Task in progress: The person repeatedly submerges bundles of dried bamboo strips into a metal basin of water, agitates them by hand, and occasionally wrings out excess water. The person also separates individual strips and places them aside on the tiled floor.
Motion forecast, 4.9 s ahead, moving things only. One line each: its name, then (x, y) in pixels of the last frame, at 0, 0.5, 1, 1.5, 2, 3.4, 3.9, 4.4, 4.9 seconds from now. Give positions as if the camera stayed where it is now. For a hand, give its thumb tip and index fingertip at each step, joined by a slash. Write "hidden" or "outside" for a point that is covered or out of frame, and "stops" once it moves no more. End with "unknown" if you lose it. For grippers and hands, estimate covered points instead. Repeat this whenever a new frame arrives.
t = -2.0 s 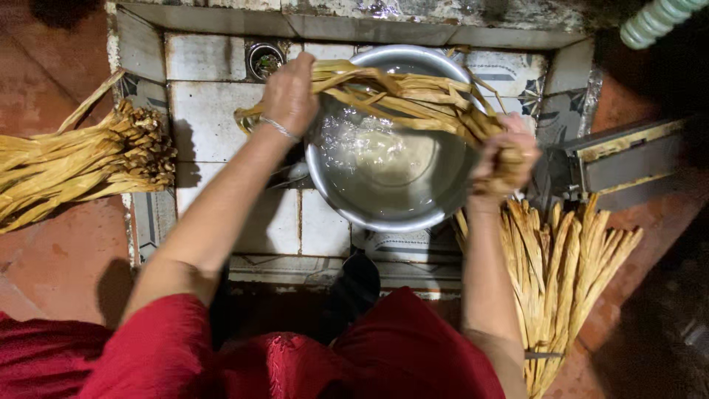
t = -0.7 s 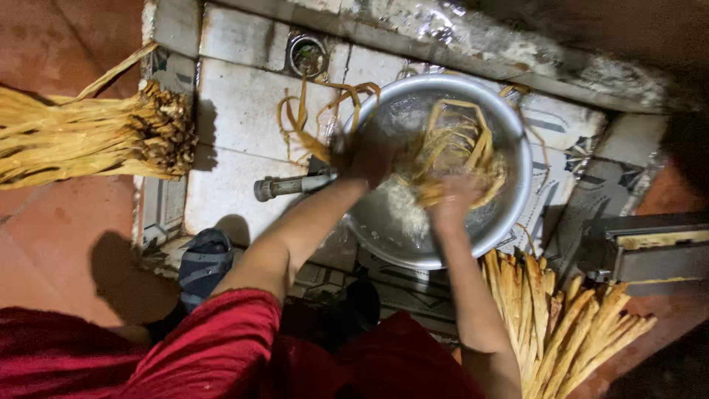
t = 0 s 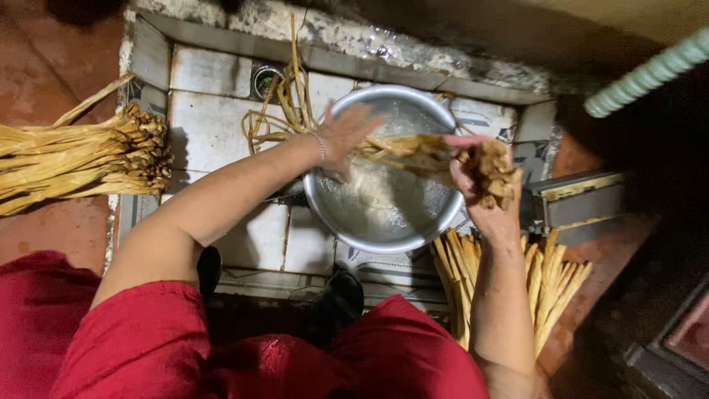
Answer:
small loose bundle of bamboo strips: (404, 153) (412, 77) (302, 21) (313, 91) (255, 118) (320, 141) (285, 145) (311, 94) (320, 70)
left hand: (348, 185)/(384, 117) (435, 120)/(445, 73) (369, 71)/(393, 13) (379, 100)/(407, 63) (384, 104)/(409, 62) (403, 110)/(379, 110) (382, 135)/(389, 117) (390, 67)/(384, 26) (359, 121)/(362, 97)
right hand: (471, 158)/(464, 140) outside outside outside (199, 106)/outside outside outside outside outside

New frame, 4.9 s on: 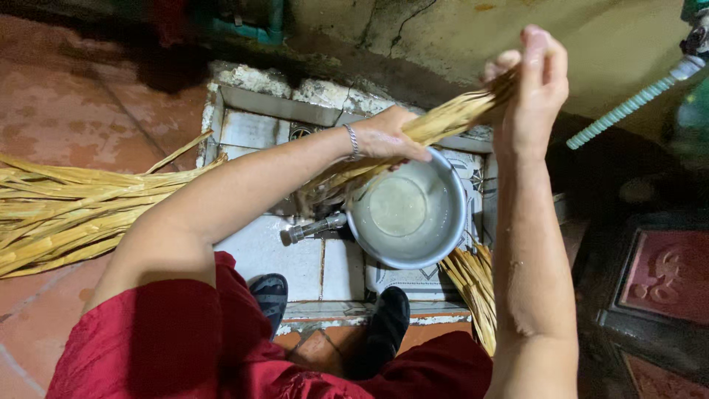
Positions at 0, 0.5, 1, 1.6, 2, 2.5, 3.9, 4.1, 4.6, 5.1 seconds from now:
small loose bundle of bamboo strips: (412, 133) (398, 168) (398, 157) (381, 145) (394, 149) (381, 161) (389, 141) (397, 132) (401, 131) (401, 128)
left hand: (428, 163)/(423, 149) (412, 192)/(406, 194) (391, 182)/(381, 160) (389, 139)/(384, 134) (400, 146)/(413, 137) (397, 189)/(389, 179) (414, 146)/(404, 135) (412, 131)/(407, 137) (409, 142)/(407, 112) (412, 138)/(421, 116)
right hand: (544, 34)/(527, 26) (441, 126)/(445, 122) (455, 140)/(459, 145) (375, 185)/(395, 199) (408, 181)/(420, 190) (421, 154)/(414, 129) (441, 157)/(468, 114) (427, 151)/(429, 151) (427, 138)/(428, 137) (433, 136)/(435, 120)

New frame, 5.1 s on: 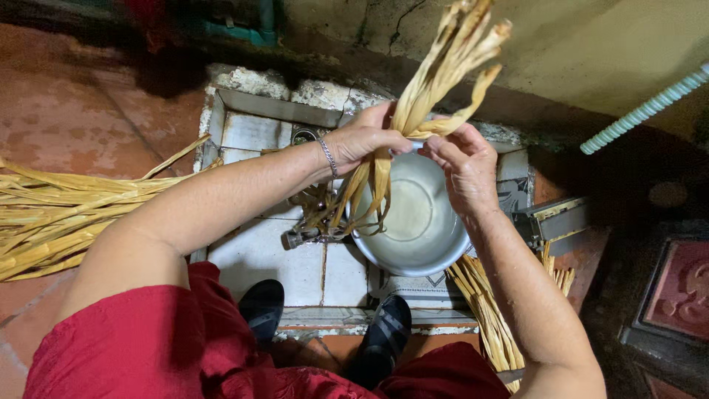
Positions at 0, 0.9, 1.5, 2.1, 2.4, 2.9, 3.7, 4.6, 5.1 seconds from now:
small loose bundle of bamboo strips: (399, 131) (394, 120) (431, 133) (431, 152) (458, 129) (461, 163) (375, 126) (339, 101) (78, 108)
single bamboo strip: hidden hidden hidden hidden hidden hidden (460, 125) (373, 115) (308, 129)
left hand: (410, 143)/(421, 118) (412, 122)/(411, 120) (398, 140)/(406, 91) (402, 170)/(406, 135) (364, 167)/(367, 148) (340, 179)/(364, 122) (390, 137)/(396, 123) (381, 94)/(383, 77) unknown
right hand: (433, 140)/(436, 122) (420, 133)/(427, 111) (497, 93)/(501, 74) (535, 80)/(512, 75) (626, 57)/(602, 56) (588, 64)/(550, 88) (540, 69)/(583, 31) (425, 121)/(425, 117) (390, 113)/(394, 113)

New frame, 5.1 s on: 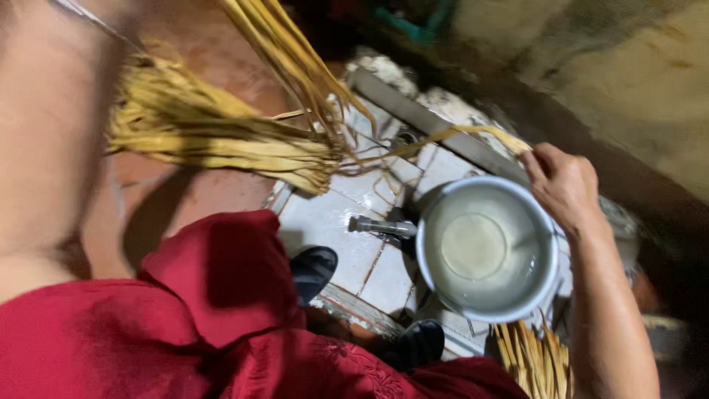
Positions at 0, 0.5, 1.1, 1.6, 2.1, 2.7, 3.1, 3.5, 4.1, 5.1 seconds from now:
small loose bundle of bamboo strips: (326, 51) (188, 17) (194, 111) stops
single bamboo strip: (432, 139) (426, 146) (424, 155) (470, 162) (501, 167) (509, 160) (528, 154) (525, 145) (536, 154) (514, 169)
right hand: (526, 155)/(528, 157) (516, 157)/(515, 153) (511, 172)/(516, 164) (511, 176)/(517, 164) (544, 177)/(550, 176) (534, 172)/(546, 167) (547, 169)/(533, 177) (535, 167)/(543, 154) (539, 156)/(548, 163) (558, 184)/(560, 187)

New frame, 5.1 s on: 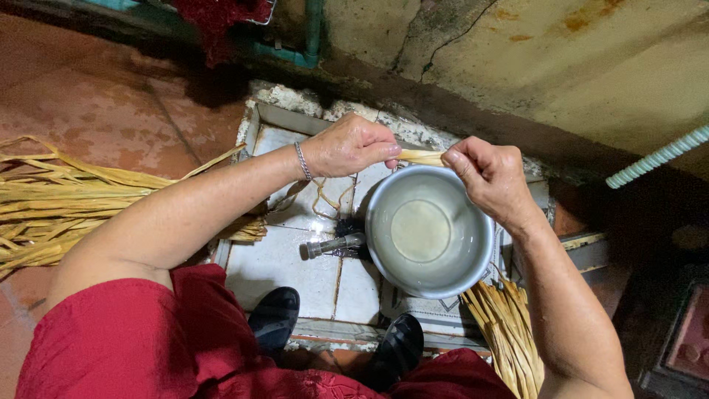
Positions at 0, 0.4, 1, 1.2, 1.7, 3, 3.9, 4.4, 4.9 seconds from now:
single bamboo strip: (410, 156) (407, 157) (402, 146) (408, 143) (470, 124) (481, 152) (120, 210) hidden hidden
left hand: (397, 153)/(392, 160) (388, 155)/(382, 155) (381, 153)/(376, 155) (378, 150)/(373, 159) (330, 132)/(330, 140) (294, 132)/(290, 136) outside (193, 228)/(216, 198) (243, 208)/(258, 190)
right hand: (448, 158)/(450, 159) (464, 164)/(464, 160) (490, 149)/(484, 146) (520, 128)/(514, 140) (645, 135)/(638, 156) (578, 190)/(577, 193) (269, 180)/(270, 184) (353, 264)/(360, 249) outside

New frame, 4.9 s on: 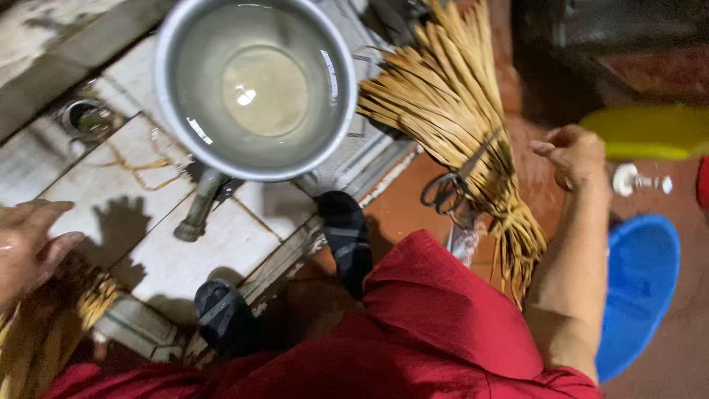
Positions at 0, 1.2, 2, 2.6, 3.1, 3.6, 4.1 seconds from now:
large tied bundle of bamboo strips: (460, 127) (460, 127) (566, 151) outside outside (117, 139) (136, 150)
left hand: (83, 231)/(68, 202) (176, 209)/(172, 189) (187, 199)/(184, 180) (425, 155)/outside (243, 23)/outside (108, 117)/(98, 118) (131, 129)/(118, 140)
right hand: (532, 146)/(547, 140) (463, 211)/(459, 212) (579, 185)/(577, 169) outside (248, 66)/outside (295, 109)/(270, 12) (242, 106)/(217, 74)

